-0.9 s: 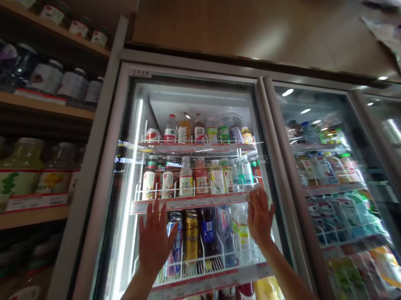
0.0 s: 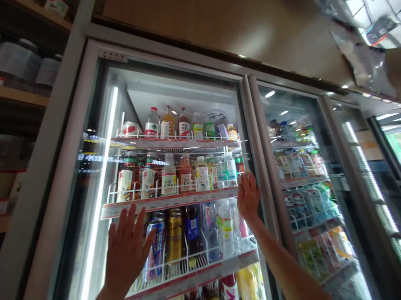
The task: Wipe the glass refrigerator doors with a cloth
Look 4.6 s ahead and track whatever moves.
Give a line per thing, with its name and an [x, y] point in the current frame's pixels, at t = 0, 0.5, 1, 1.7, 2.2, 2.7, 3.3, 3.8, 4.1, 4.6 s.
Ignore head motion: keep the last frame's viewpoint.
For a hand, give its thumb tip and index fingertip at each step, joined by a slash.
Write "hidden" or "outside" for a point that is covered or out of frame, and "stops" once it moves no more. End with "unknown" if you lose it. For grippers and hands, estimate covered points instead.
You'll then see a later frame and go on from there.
small white cloth: [246, 179] [240, 166] [225, 151] [210, 152] [229, 166] [241, 176] [197, 210] [195, 204] [186, 200] [149, 209]
left hand: [152, 229]/[144, 210] [152, 230]/[144, 211] [147, 193]/[138, 174] [150, 193]/[141, 174] [150, 194]/[141, 175] [152, 199]/[142, 180] unknown
right hand: [234, 190]/[232, 178] [232, 176]/[231, 166] [222, 160]/[221, 149] [207, 160]/[202, 150] [218, 179]/[215, 167] [231, 188]/[230, 176] [207, 218]/[199, 205] [197, 215]/[188, 201] [192, 209]/[183, 196] [157, 216]/[142, 205]

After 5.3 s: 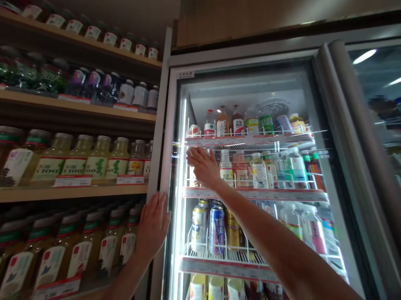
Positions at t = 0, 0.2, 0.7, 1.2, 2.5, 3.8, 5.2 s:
small white cloth: [194, 155] [186, 205] [233, 203] [258, 226] [328, 205] [318, 204] [304, 188]
left hand: [166, 212]/[164, 194] [165, 214]/[163, 196] [211, 211]/[212, 194] [237, 219]/[238, 202] [246, 224]/[242, 205] [244, 224]/[242, 206] [238, 206]/[236, 188]
right hand: [195, 170]/[186, 162] [192, 217]/[180, 211] [241, 216]/[230, 206] [266, 234]/[252, 225] [310, 221]/[306, 204] [306, 215]/[300, 199] [308, 202]/[298, 188]

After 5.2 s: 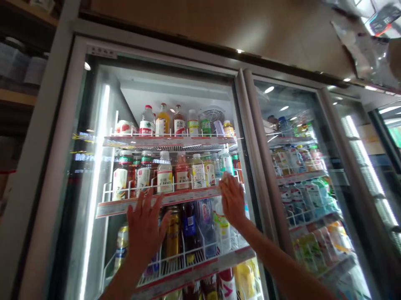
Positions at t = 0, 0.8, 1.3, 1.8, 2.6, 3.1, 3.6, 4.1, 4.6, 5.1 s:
small white cloth: [226, 182] [213, 168] [197, 163] [180, 153] [71, 218] [94, 264] [172, 204] [188, 213] [193, 252] [223, 230]
left hand: [166, 212]/[162, 193] [163, 198]/[152, 180] [162, 201]/[152, 180] [122, 199]/[110, 180] [36, 241]/[17, 214] [52, 272]/[45, 243] [124, 264]/[119, 240] [145, 259]/[136, 237] unknown
right hand: [228, 193]/[222, 182] [216, 176]/[211, 164] [205, 167]/[197, 156] [182, 161]/[173, 151] [81, 223]/[61, 224] [103, 282]/[82, 278] [169, 235]/[159, 223] [191, 237]/[181, 226] [198, 256]/[186, 246] [226, 242]/[215, 231]

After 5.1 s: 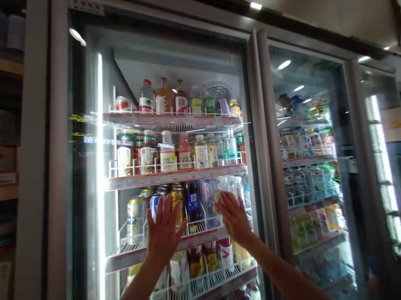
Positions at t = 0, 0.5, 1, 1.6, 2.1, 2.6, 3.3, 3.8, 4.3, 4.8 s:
small white cloth: [221, 201] [246, 182] [230, 189] [186, 217] [170, 196] [125, 232] [82, 220] [126, 230] [157, 216] [196, 183]
right hand: [223, 211]/[214, 201] [244, 201]/[240, 188] [229, 212]/[222, 198] [191, 227]/[179, 218] [171, 222]/[160, 211] [130, 242]/[116, 233] [91, 247]/[70, 240] [133, 241]/[116, 233] [164, 225]/[150, 216] [198, 202]/[189, 191]

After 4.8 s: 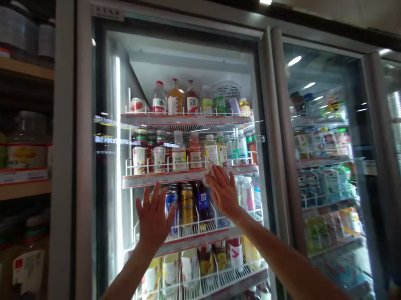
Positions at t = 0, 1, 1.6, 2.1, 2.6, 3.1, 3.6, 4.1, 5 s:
small white cloth: [211, 178] [238, 189] [252, 163] [241, 160] [231, 157] [183, 155] [143, 165] [133, 163] [189, 166]
left hand: [173, 204]/[167, 187] [189, 198]/[189, 183] [183, 199]/[182, 181] [188, 197]/[186, 180] [244, 171]/[240, 156] [195, 163]/[187, 150] [164, 165]/[151, 153] [155, 164]/[146, 151] [194, 176]/[195, 161]
right hand: [213, 197]/[204, 185] [244, 195]/[237, 183] [244, 176]/[241, 163] [237, 171]/[239, 156] [256, 172]/[260, 154] [246, 169]/[248, 154] [247, 169]/[248, 155] [246, 170]/[249, 156] [234, 160]/[235, 145]

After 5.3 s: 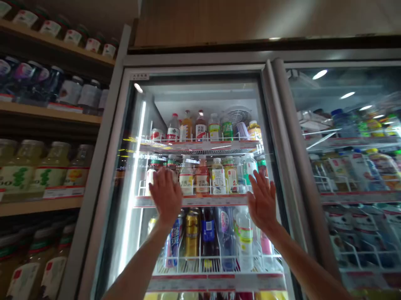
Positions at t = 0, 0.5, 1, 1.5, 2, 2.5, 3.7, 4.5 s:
small white cloth: [166, 176] [205, 164] [247, 196] [236, 219] [184, 188] [187, 247] [171, 248] [227, 221]
left hand: [177, 183]/[171, 170] [220, 178]/[218, 163] [253, 216]/[258, 202] [236, 227]/[245, 214] [198, 214]/[200, 198] [183, 255]/[192, 240] [171, 267]/[181, 252] [236, 250]/[243, 234]
right hand: [248, 192]/[250, 175] [280, 206]/[282, 187] [284, 208]/[284, 189] [262, 211]/[259, 193] [237, 210]/[232, 194] [224, 223]/[216, 208] [210, 245]/[201, 230] [271, 262]/[265, 240]

